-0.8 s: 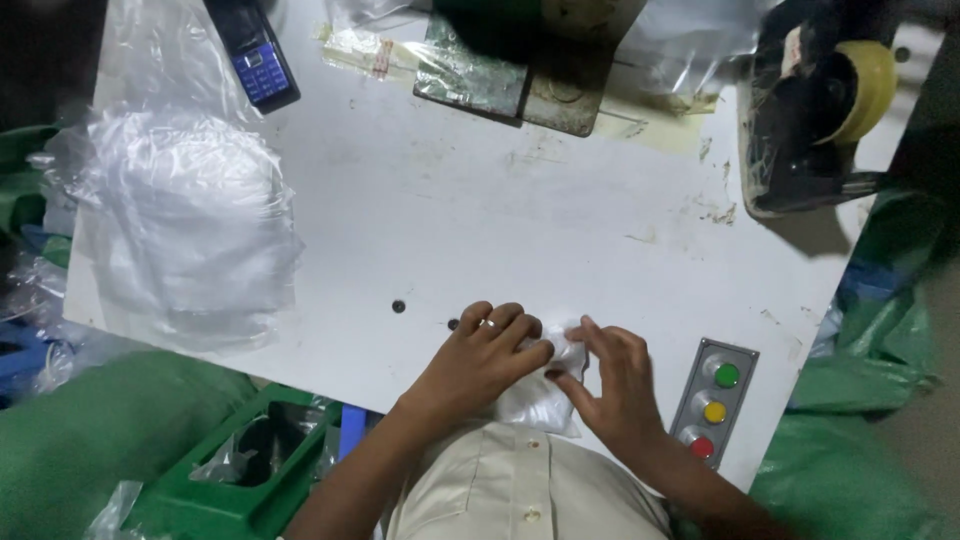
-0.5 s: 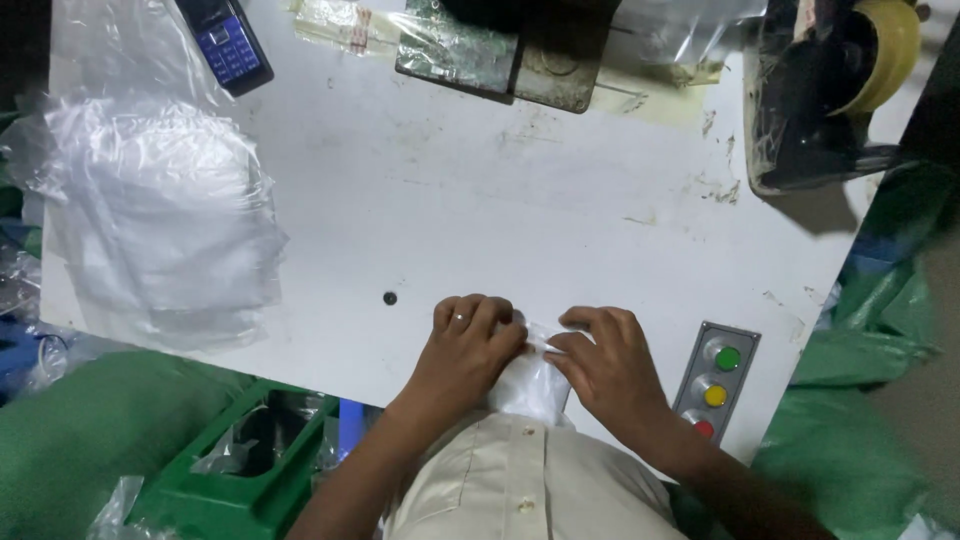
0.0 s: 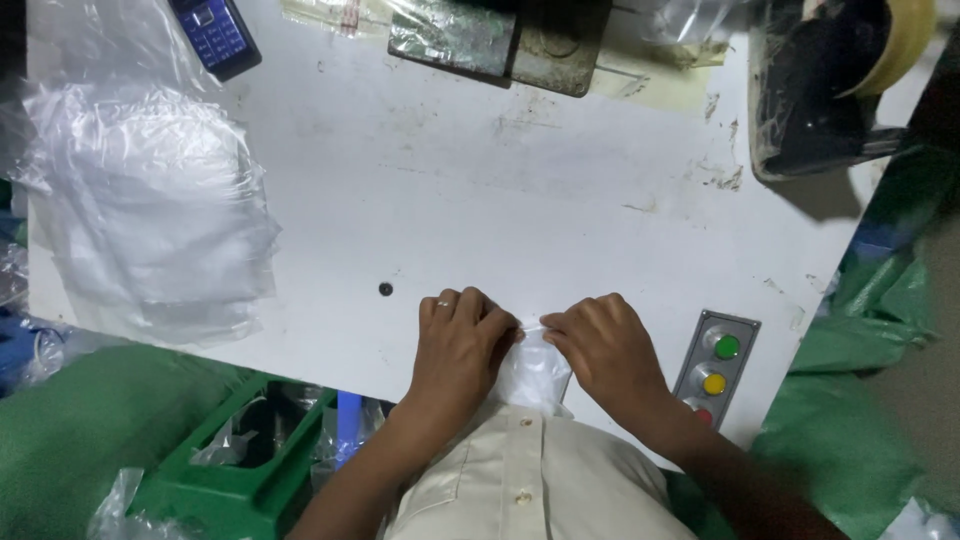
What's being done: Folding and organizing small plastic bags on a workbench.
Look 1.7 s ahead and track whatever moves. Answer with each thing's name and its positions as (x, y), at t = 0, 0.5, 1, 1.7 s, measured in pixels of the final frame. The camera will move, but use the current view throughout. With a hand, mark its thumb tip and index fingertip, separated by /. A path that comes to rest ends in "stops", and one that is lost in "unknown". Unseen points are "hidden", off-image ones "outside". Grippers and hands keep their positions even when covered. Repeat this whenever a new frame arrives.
small folded clear plastic bag: (533, 368) (548, 269) (573, 276) (653, 335)
left hand: (518, 333)/(509, 330) (550, 315)/(547, 310) (581, 325)/(583, 331) (619, 340)/(603, 336)
right hand: (548, 334)/(548, 324) (906, 112)/(920, 113) (786, 237)/(787, 254) (644, 337)/(648, 294)

